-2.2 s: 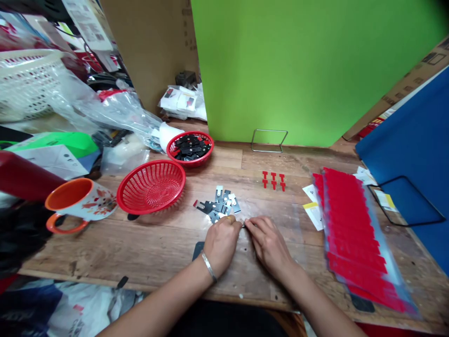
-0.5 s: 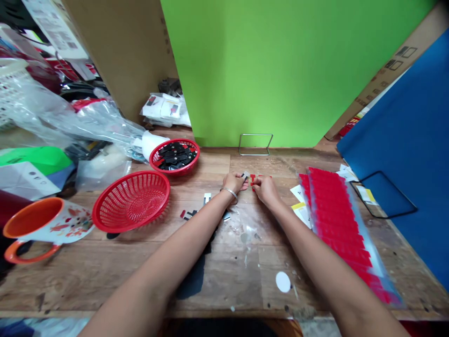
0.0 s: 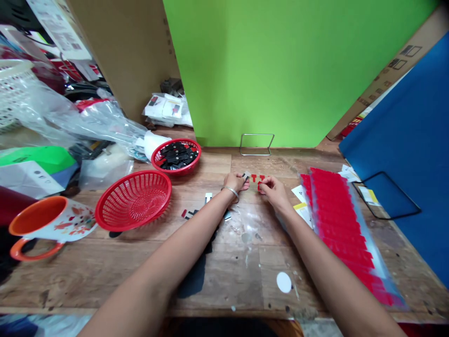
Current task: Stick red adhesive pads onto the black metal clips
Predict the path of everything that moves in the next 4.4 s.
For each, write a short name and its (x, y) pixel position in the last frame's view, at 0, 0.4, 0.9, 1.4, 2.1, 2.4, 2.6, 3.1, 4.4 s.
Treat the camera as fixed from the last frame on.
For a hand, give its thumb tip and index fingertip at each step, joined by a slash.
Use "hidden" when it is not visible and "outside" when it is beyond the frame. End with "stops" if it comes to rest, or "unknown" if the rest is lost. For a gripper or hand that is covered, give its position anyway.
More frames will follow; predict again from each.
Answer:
black metal clip: (245, 178) (246, 190) (245, 213) (246, 213) (246, 213) (246, 213) (247, 212) (249, 213) hidden
red T-shaped adhesive pad: (260, 186) (263, 198) (250, 213) (249, 213) (250, 214) (250, 214) (248, 213) (251, 211) hidden
left hand: (248, 173)/(248, 174) (251, 196)/(249, 189) (254, 221)/(251, 211) (254, 223)/(252, 212) (255, 222)/(253, 211) (255, 222)/(253, 211) (253, 219)/(252, 212) (254, 217)/(254, 212) (181, 153)/(181, 147)
right hand: (262, 185)/(263, 185) (261, 199)/(267, 197) (249, 215)/(257, 212) (250, 215)/(257, 213) (250, 216)/(257, 213) (249, 215)/(256, 212) (251, 215)/(254, 214) (257, 210)/(258, 211) (256, 214)/(252, 217)

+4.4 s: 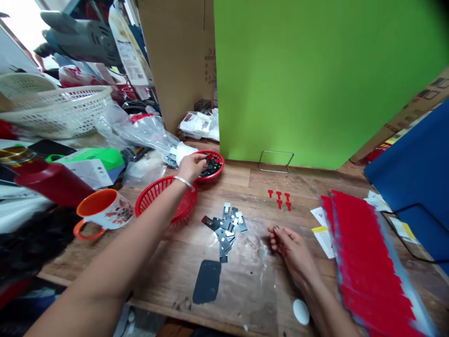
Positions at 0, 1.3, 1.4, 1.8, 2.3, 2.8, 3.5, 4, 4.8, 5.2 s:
black metal clip: hidden (262, 235) (264, 238) (265, 238) (270, 215) (273, 194) (272, 195) (274, 218) (273, 225) (273, 225)
red T-shaped adhesive pad: (279, 203) (279, 203) (279, 203) (279, 203) (279, 203) (280, 201) (291, 204) (283, 216) (280, 225) (279, 225)
left hand: (210, 162)/(210, 157) (260, 235)/(267, 226) (262, 239)/(267, 233) (265, 239)/(264, 242) (268, 219)/(268, 220) (274, 193)/(275, 194) (274, 191)/(274, 192) (280, 229)/(278, 215) (280, 237)/(278, 224) (281, 238)/(279, 223)
right hand: (275, 228)/(270, 230) (269, 238)/(265, 235) (270, 239)/(266, 240) (274, 245)/(264, 237) (288, 210)/(282, 207) (284, 201)/(281, 202) (292, 198)/(294, 199) (281, 218)/(287, 217) (278, 227)/(283, 226) (278, 228)/(281, 226)

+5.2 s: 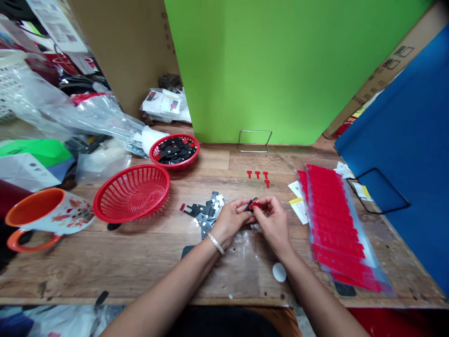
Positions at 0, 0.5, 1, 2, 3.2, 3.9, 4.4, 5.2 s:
black metal clip: (187, 210) (187, 210) (187, 210) (187, 210) (187, 213) (237, 227) (238, 224) (255, 179)
left hand: (258, 215)/(256, 202) (257, 206)/(255, 199) (260, 208)/(260, 201) (255, 209)/(255, 204) (184, 214)/(185, 213) (242, 214)/(235, 206) (244, 217)/(241, 219) (259, 178)/(257, 179)
right hand: (256, 206)/(259, 204) (259, 206)/(257, 205) (262, 202)/(262, 202) (260, 199)/(256, 205) (265, 210)/(260, 215) (242, 219)/(241, 221) (244, 218)/(244, 222) (269, 182)/(267, 182)

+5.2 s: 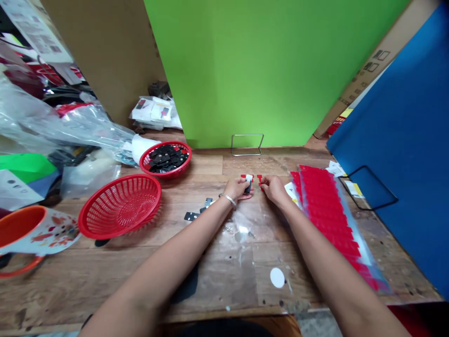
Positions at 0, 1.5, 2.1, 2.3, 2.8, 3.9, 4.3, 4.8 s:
black metal clip: (248, 183) (250, 184) (249, 183) (249, 186) (244, 220) (245, 221) (244, 216) (246, 220)
red T-shaped adhesive pad: (261, 185) (261, 185) (270, 182) (270, 190) (250, 219) (247, 224) (245, 218) (248, 217)
left hand: (253, 182)/(251, 184) (254, 182)/(252, 182) (255, 181)/(251, 181) (255, 191)/(253, 186) (251, 230)/(251, 218) (253, 230)/(254, 219) (251, 223)/(252, 214) (254, 224)/(255, 217)
right hand: (264, 185)/(261, 185) (264, 185)/(260, 185) (274, 181)/(275, 181) (268, 191)/(272, 189) (250, 221)/(255, 217) (250, 223)/(253, 220) (256, 223)/(250, 220) (256, 218)/(255, 217)

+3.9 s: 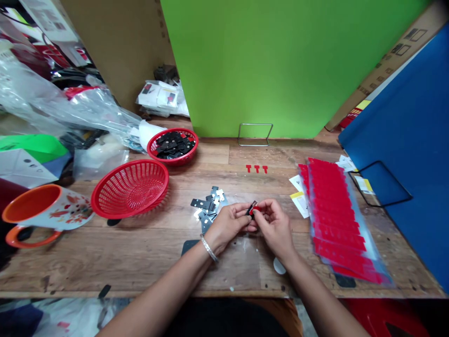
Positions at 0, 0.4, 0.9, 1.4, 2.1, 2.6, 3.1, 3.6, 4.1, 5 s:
black metal clip: (251, 209) (251, 204) (252, 208) (254, 209) (253, 210) (226, 191) (196, 169) (170, 149) stops
red T-shaped adhesive pad: (253, 212) (252, 206) (255, 205) (256, 206) (255, 208) (229, 187) (198, 166) (171, 147) stops
black metal clip: (198, 203) (198, 203) (198, 203) (198, 203) (198, 203) (198, 203) (198, 203) (204, 206) (202, 206) (225, 214)
left hand: (259, 219)/(259, 208) (257, 211)/(258, 203) (260, 213)/(261, 206) (259, 214)/(261, 206) (256, 214)/(261, 208) (230, 192)/(233, 188) (186, 152)/(186, 147) (197, 207)/(198, 203) (197, 209)/(200, 203) (218, 210)/(217, 217)
right hand: (256, 212)/(258, 208) (262, 212)/(257, 209) (262, 207)/(261, 206) (261, 207)/(260, 206) (257, 207)/(256, 210) (255, 209)/(249, 206) (254, 215)/(249, 214) (254, 216)/(248, 216) (247, 222)/(243, 223) (245, 218)/(243, 207)

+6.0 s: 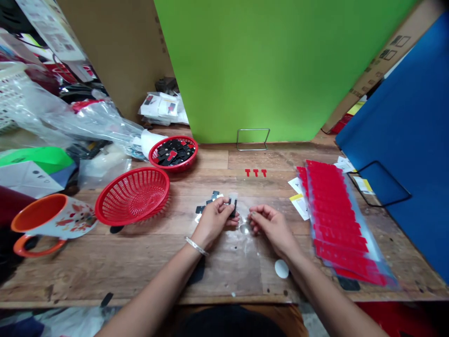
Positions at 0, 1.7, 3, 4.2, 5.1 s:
black metal clip: (234, 207) (246, 168) (248, 215) stops
red T-shaped adhesive pad: (256, 172) (259, 170) (252, 213) (251, 214) (253, 211)
left hand: (239, 205)/(235, 206) (249, 164)/(250, 165) (254, 225)/(254, 213) (255, 219)/(254, 213) (258, 220)/(259, 213)
right hand: (252, 211)/(250, 210) (261, 169)/(262, 170) (253, 216)/(258, 212) (253, 215)/(256, 214) (256, 210)/(259, 211)

